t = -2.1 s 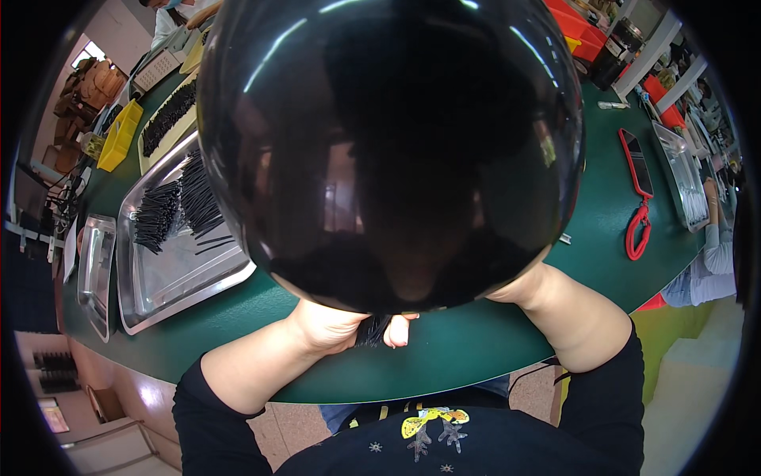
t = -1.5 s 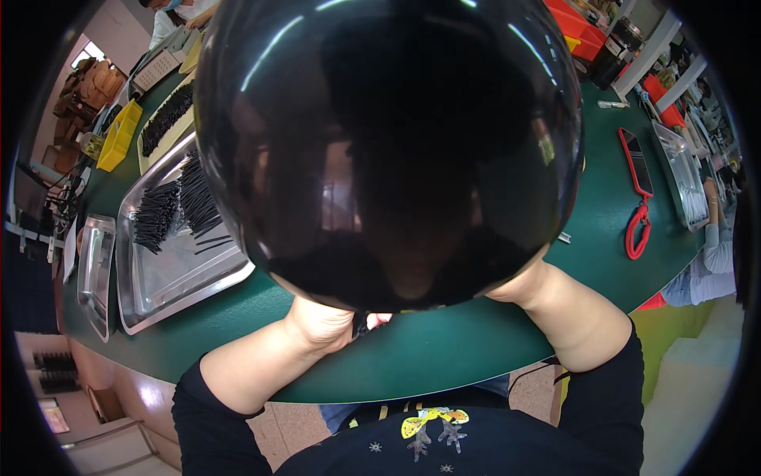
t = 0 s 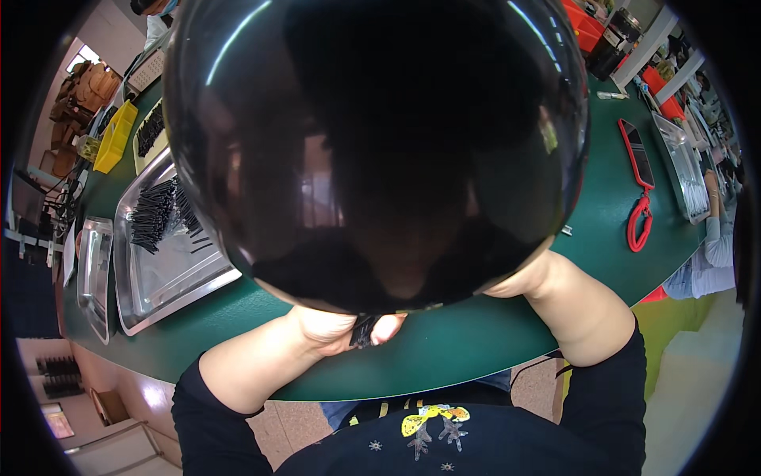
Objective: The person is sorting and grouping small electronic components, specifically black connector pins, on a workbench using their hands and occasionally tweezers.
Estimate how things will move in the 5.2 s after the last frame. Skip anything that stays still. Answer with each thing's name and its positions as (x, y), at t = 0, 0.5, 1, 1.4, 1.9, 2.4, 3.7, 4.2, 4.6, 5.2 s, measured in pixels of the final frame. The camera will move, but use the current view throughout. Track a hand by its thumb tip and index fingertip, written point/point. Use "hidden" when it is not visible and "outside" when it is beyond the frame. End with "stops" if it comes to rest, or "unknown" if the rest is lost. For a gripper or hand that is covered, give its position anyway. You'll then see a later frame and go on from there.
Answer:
bundle of black connector pins: (363, 331) (374, 325) (372, 322) (380, 321) hidden hidden (365, 318) (372, 317) (370, 325) (362, 321)
left hand: (376, 267)/(393, 274) (389, 264)/(396, 268) (388, 262)/(399, 266) (403, 278)/(403, 278) (396, 278)/(400, 275) (413, 279)/(424, 274) (387, 261)/(394, 263) (392, 265)/(404, 259) (398, 269)/(421, 281) (389, 260)/(401, 260)
right hand: (424, 271)/(415, 252) (444, 213)/(413, 189) (458, 199)/(422, 181) (448, 219)/(421, 196) (431, 204)/(423, 218) (411, 255)/(404, 245) (440, 199)/(417, 211) (414, 262)/(385, 248) (430, 219)/(420, 225) (443, 217)/(420, 224)

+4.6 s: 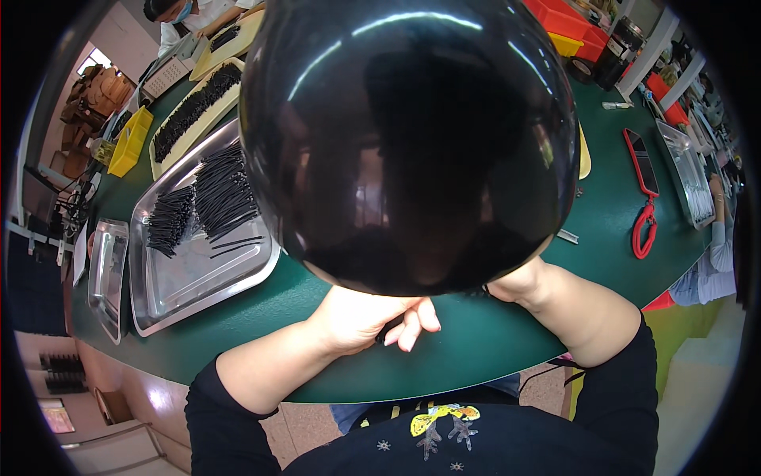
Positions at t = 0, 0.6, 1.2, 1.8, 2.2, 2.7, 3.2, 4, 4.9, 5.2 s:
left hand: (415, 277)/(437, 288) (406, 268)/(417, 268) (415, 280)/(410, 282) (410, 264)/(398, 269) (412, 266)/(405, 277) (423, 269)/(435, 291) (413, 269)/(408, 280) (403, 257)/(393, 264) (411, 274)/(413, 289) (410, 272)/(410, 274)
right hand: (447, 229)/(436, 235) (458, 228)/(437, 234) (459, 217)/(444, 222) (463, 232)/(450, 209) (452, 219)/(438, 217) (419, 263)/(428, 264) (456, 223)/(429, 215) (462, 239)/(438, 208) (433, 272)/(419, 247) (440, 246)/(419, 228)

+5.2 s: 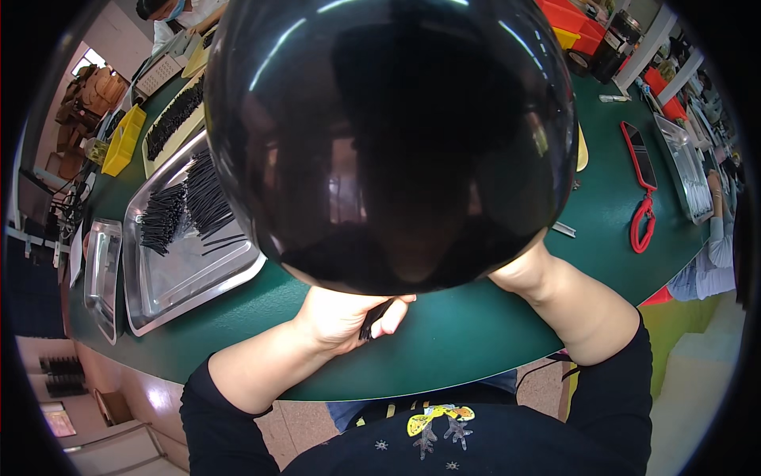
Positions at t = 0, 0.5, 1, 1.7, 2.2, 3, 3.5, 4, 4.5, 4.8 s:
bundle of black connector pins: (372, 319) (373, 324) (376, 319) (387, 307) (380, 283) (360, 258) (371, 267) (367, 246) stops
small bunch of black connector pins: hidden hidden hidden hidden hidden hidden (436, 271) (431, 237) (446, 227) (432, 235)
left hand: (400, 267)/(401, 268) (395, 269)/(409, 281) (398, 264)/(401, 265) (428, 299)/(424, 301) (423, 282)/(431, 289) (404, 268)/(396, 295) (412, 280)/(418, 290) (408, 261)/(414, 272) (416, 265)/(419, 283) (406, 261)/(422, 272)
right hand: (431, 239)/(409, 221) (431, 272)/(407, 240) (460, 204)/(419, 203) (415, 218)/(415, 230) (467, 88)/(470, 69) (447, 243)/(435, 188) (433, 276)/(409, 220) (468, 207)/(432, 206) (464, 213)/(423, 206) (482, 193)/(425, 213)

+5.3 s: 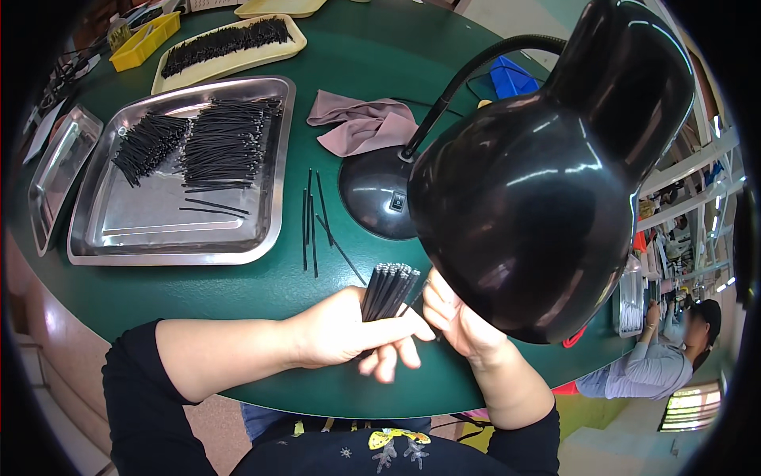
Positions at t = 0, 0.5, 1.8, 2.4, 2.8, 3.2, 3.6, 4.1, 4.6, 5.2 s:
bundle of black connector pins: (385, 295) (378, 275) (373, 276) (363, 262) (360, 264) (364, 265) (370, 268) (361, 264) (377, 280) (367, 266)
small bunch of black connector pins: (426, 287) (425, 289) hidden hidden hidden hidden hidden hidden hidden (423, 313)
left hand: (413, 321)/(427, 333) (409, 303)/(394, 324) (406, 289)/(417, 301) (400, 293)/(386, 302) (401, 295)/(384, 303) (400, 294)/(384, 307) (401, 303)/(393, 314) (398, 293)/(391, 307) (410, 309)/(414, 327) (400, 294)/(401, 307)

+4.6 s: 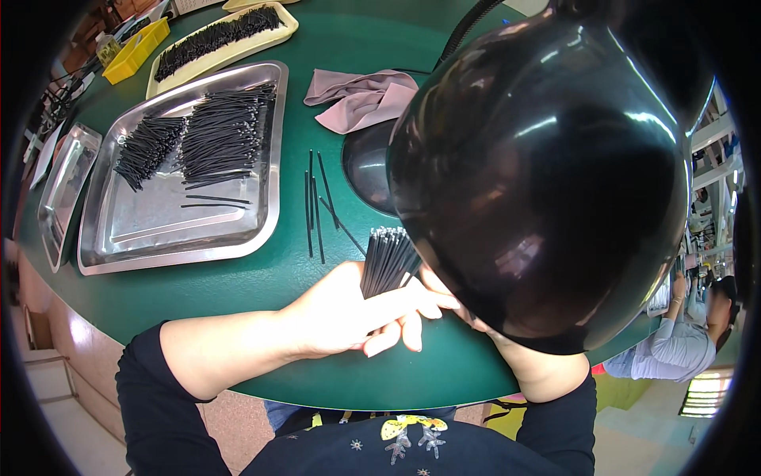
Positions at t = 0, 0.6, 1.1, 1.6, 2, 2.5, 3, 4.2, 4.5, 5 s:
bundle of black connector pins: (386, 264) (373, 249) (362, 242) (363, 242) (383, 273) (363, 248) (352, 241) stops
small bunch of black connector pins: hidden (437, 299) (423, 282) (435, 298) (444, 312) hidden hidden hidden hidden hidden
left hand: (423, 296)/(429, 314) (410, 279)/(413, 294) (404, 270)/(393, 288) (401, 268)/(393, 287) (423, 293)/(425, 311) (404, 279)/(386, 306) (399, 267)/(390, 278) (400, 263)/(381, 274) stops

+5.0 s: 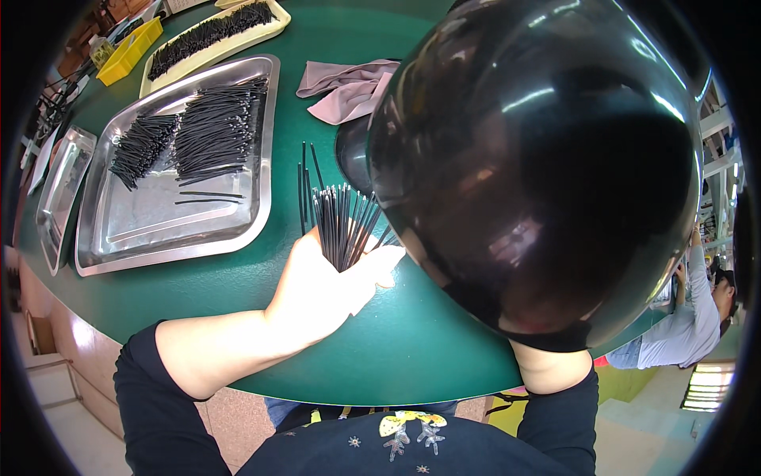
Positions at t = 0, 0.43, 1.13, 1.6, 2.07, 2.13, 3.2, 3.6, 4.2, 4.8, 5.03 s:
bundle of black connector pins: (345, 231) (354, 233) (353, 237) (360, 235) (357, 237) (357, 237) (376, 259) (351, 237) (346, 234) (355, 237) (355, 237)
left hand: (396, 253)/(378, 264) (400, 256)/(389, 272) (398, 263)/(393, 282) (405, 266)/(396, 283) (401, 263)/(394, 287) (401, 265)/(395, 285) (412, 281)/(420, 299) (393, 265)/(385, 271) (397, 261)/(388, 272) (399, 265)/(392, 282) (397, 266)/(397, 273)

